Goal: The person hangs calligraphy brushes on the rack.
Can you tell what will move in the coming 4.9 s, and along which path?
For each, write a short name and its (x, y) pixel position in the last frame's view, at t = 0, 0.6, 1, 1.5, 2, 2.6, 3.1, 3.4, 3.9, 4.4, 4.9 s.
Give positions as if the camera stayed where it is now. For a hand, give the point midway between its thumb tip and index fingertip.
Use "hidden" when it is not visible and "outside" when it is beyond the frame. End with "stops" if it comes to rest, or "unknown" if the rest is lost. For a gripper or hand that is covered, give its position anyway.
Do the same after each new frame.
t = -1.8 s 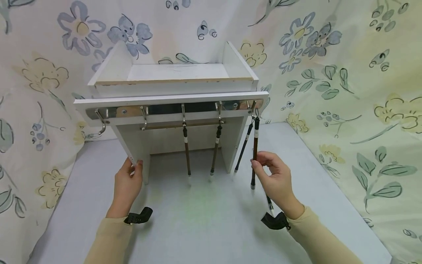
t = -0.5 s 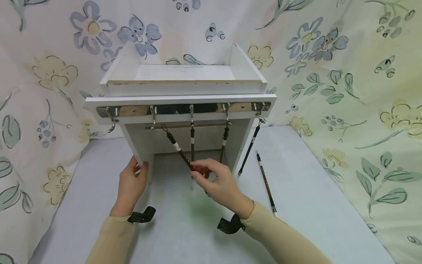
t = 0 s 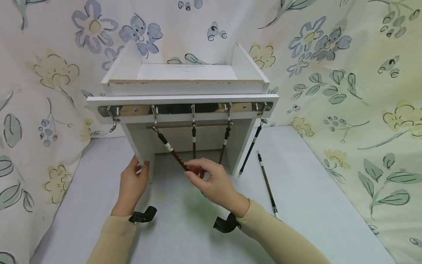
brown calligraphy brush with black ends: (179, 161) (179, 160) (177, 159) (180, 160) (177, 161) (166, 158) stops
right hand: (185, 172) (184, 171) (183, 171) (185, 171) (184, 177) (168, 173) (168, 172) (169, 172) (193, 177) (234, 178) (253, 171)

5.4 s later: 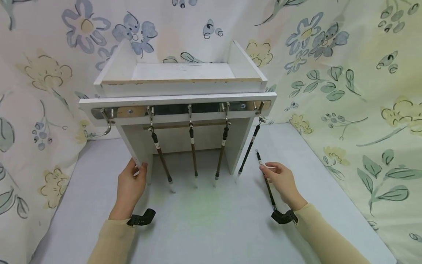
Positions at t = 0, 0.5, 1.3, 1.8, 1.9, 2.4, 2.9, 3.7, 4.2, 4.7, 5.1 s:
brown calligraphy brush with black ends: (267, 183) (267, 183) (273, 182) (277, 182) (278, 182) (285, 176) (303, 169) hidden (291, 160) (250, 161) (223, 165)
right hand: (263, 167) (266, 171) (266, 174) (265, 175) (266, 175) (269, 166) (273, 155) (271, 152) (255, 156) (233, 160) (212, 167)

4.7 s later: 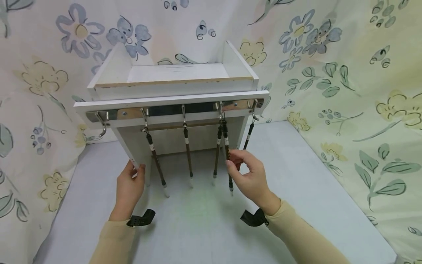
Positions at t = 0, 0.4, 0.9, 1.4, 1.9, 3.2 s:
brown calligraphy brush with black ends: (228, 155) (208, 161) (183, 165) (149, 164) (140, 166) (142, 170)
right hand: (227, 158) (207, 166) (184, 172) (156, 173) (143, 171) (155, 187)

